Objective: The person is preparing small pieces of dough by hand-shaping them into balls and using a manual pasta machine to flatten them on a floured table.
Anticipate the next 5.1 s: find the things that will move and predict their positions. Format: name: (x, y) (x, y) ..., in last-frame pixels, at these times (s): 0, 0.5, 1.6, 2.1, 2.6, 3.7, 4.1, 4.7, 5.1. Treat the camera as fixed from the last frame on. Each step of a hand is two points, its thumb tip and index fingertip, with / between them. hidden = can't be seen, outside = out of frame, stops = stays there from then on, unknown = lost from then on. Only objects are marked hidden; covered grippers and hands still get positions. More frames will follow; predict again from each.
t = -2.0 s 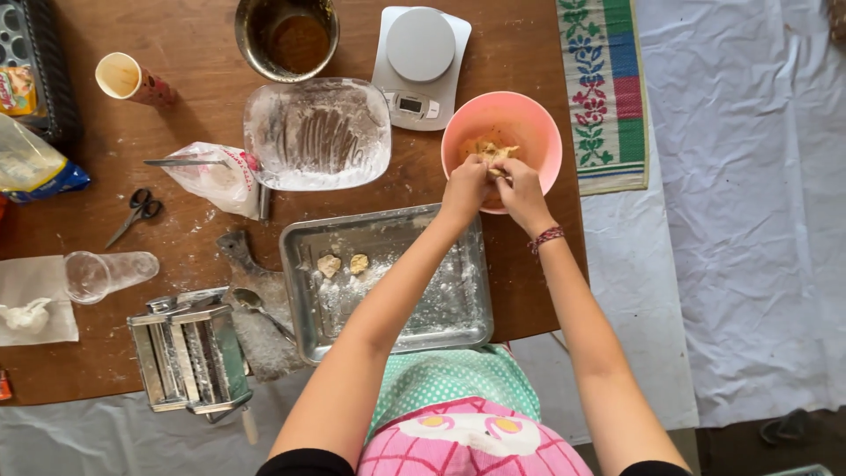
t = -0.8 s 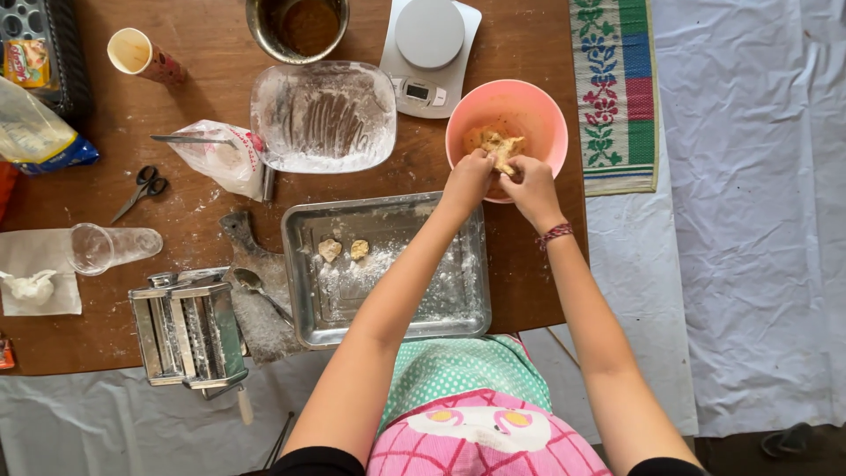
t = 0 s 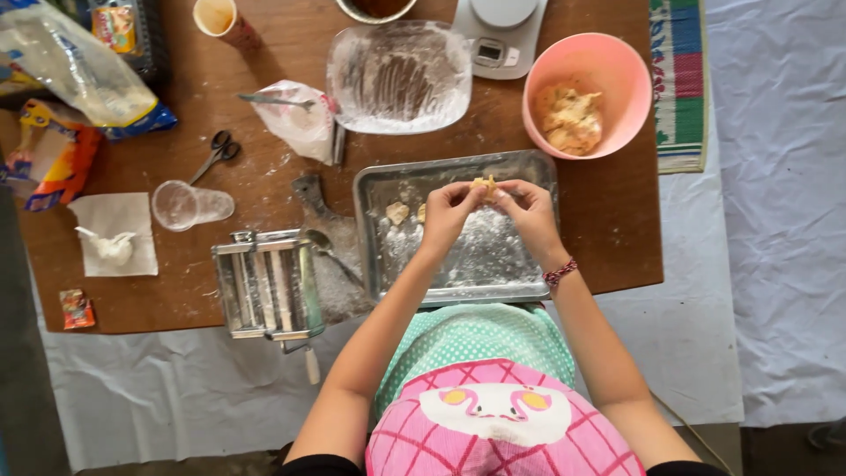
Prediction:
small dough piece: (485, 186) (435, 196) (448, 208) (462, 213) (453, 214) (439, 210) (453, 196) (464, 188) (464, 188)
left hand: (490, 187)/(486, 185) (445, 203)/(440, 197) (442, 218)/(438, 205) (454, 229)/(436, 196) (453, 225)/(446, 221) (442, 206)/(437, 200) (408, 197)/(423, 193) (443, 197)/(455, 199) (544, 137)/(546, 138)
right hand: (493, 191)/(492, 183) (448, 199)/(443, 193) (448, 223)/(452, 195) (456, 212)/(465, 208) (451, 218)/(447, 207) (445, 203)/(439, 186) (458, 187)/(454, 181) (500, 190)/(498, 177) (558, 147)/(563, 111)

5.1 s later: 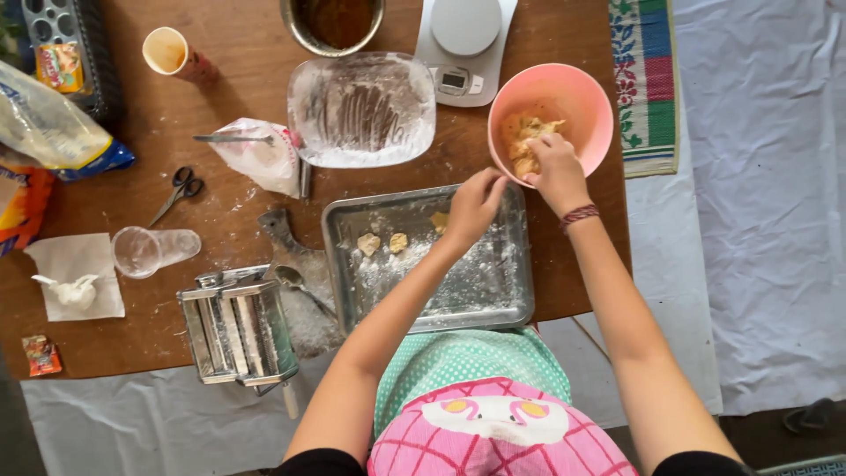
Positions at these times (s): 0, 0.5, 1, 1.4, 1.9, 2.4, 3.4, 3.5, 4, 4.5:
small dough piece: hidden hidden (545, 150) (563, 172) (422, 262) (362, 276) (373, 269) (377, 269) (441, 231) (452, 220)
left hand: (507, 178)/(509, 178) (528, 162)/(535, 131) (523, 151)/(524, 148) (542, 159)/(546, 160) (426, 248)/(424, 245) (368, 259)/(367, 250) (370, 259)/(370, 238) (388, 261)/(384, 244) (383, 254)/(387, 240) (385, 251)/(391, 243)
right hand: (525, 180)/(528, 144) (533, 153)/(532, 145) (540, 158)/(534, 153) (576, 165)/(570, 158) (414, 276)/(414, 245) (382, 265)/(377, 254) (394, 254)/(389, 240) (378, 268)/(386, 244) (447, 229)/(452, 215) (460, 213)/(463, 205)

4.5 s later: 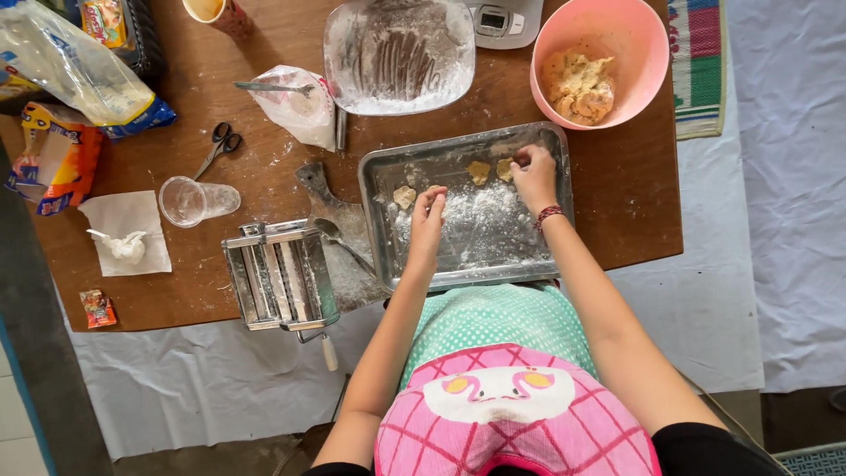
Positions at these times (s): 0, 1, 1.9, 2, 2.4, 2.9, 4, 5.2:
small dough piece: hidden hidden (591, 87) (599, 87) (595, 120) (470, 186) (431, 194) (498, 193)
left hand: (440, 196)/(445, 189) (575, 117)/(574, 90) (573, 109)/(569, 72) (578, 110)/(572, 71) (590, 103)/(594, 119) (469, 187)/(467, 174) (434, 199)/(428, 185) (436, 209)/(441, 201)
right hand: (510, 164)/(514, 156) (569, 89)/(592, 66) (589, 86)/(586, 78) (605, 89)/(603, 79) (593, 118)/(600, 103) (479, 204)/(466, 186) (437, 205)/(437, 188) (501, 190)/(503, 182)

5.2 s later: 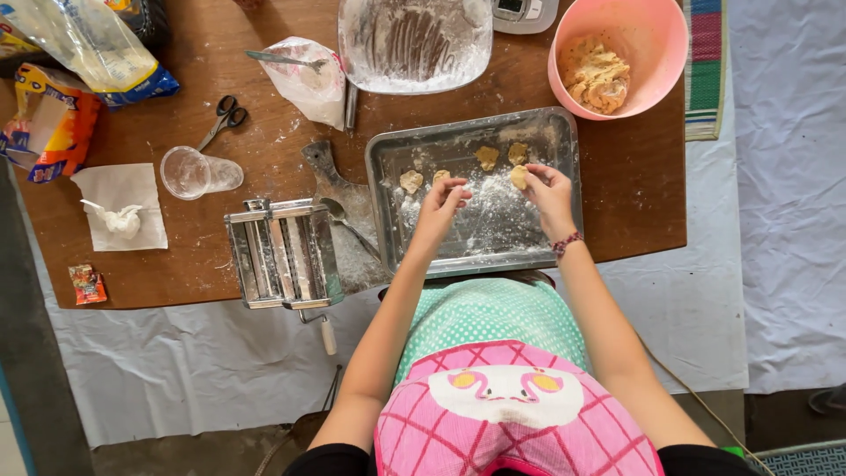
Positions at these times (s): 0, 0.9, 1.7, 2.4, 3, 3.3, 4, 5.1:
small dough piece: (520, 176) (501, 189) stops
small dough piece: hidden hidden hidden (644, 80) (627, 107) (536, 127) (456, 164) (459, 181)
left hand: (461, 186)/(466, 179) (531, 152)/(533, 147) (593, 106)/(609, 54) (582, 108)/(601, 68) (613, 85)/(610, 107) (542, 136)/(539, 128) (473, 175)/(460, 152) (455, 169)/(462, 185)
right hand: (524, 171)/(526, 164) (593, 113)/(592, 108) (606, 81)/(603, 78) (640, 90)/(645, 82) (630, 115)/(629, 106) (533, 148)/(530, 144) (467, 161)/(471, 153) (470, 189)/(482, 167)

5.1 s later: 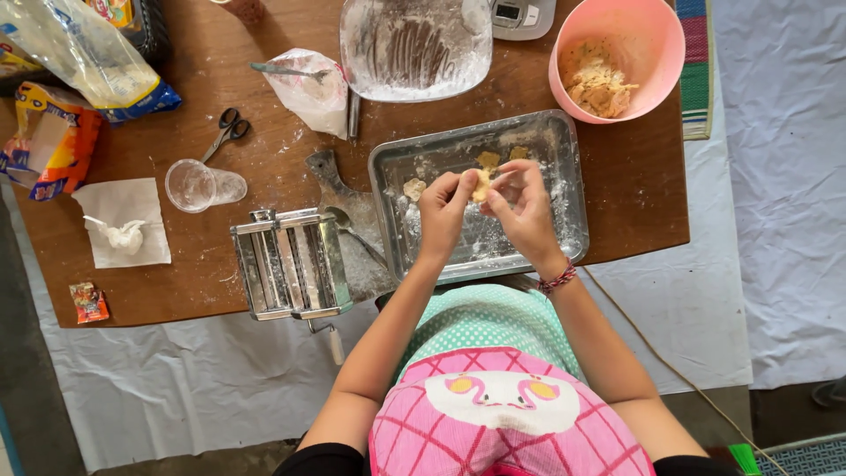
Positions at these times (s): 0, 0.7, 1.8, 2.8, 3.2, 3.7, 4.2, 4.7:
small dough piece: (481, 184) (505, 188) (475, 189) (466, 192) stops
small dough piece: hidden hidden hidden hidden (638, 91) (678, 97) (601, 145) (488, 180)
left hand: (475, 172)/(481, 188) (505, 185)/(499, 190) (474, 185)/(472, 177) (592, 119)/(606, 93) (599, 121)/(609, 92) (596, 124)/(600, 97) (597, 148)/(588, 141) (496, 191)/(482, 158)
right hand: (490, 192)/(500, 170) (520, 176)/(521, 155) (561, 160)/(551, 156) (603, 116)/(608, 106) (620, 108)/(619, 99) (648, 108)/(657, 93) (579, 152)/(617, 125) (489, 176)/(493, 167)

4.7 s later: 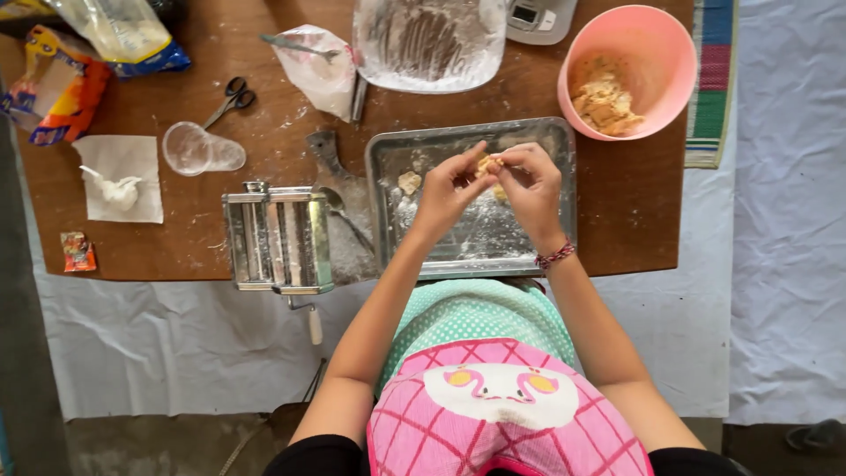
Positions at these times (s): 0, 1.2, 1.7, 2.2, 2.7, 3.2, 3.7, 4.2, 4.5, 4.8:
small dough piece: (488, 165) (462, 176) (467, 180) (477, 180) (529, 164) (526, 181) (546, 185) hidden hidden hidden
left hand: (496, 180)/(487, 144) (463, 164)/(464, 165) (469, 170)/(475, 176) (485, 184)/(481, 187) (443, 171)/(404, 147) (465, 168)/(433, 142) (562, 155)/(551, 126) (605, 132)/(620, 97) (612, 124)/(625, 107) (612, 131)/(627, 112)
right hand: (491, 163)/(496, 155) (469, 172)/(466, 175) (469, 176)/(475, 165) (482, 180)/(480, 174) (535, 161)/(539, 156) (533, 176)/(532, 173) (620, 128)/(647, 101) (617, 118)/(619, 120) (633, 115)/(629, 107) (640, 112)/(639, 105)

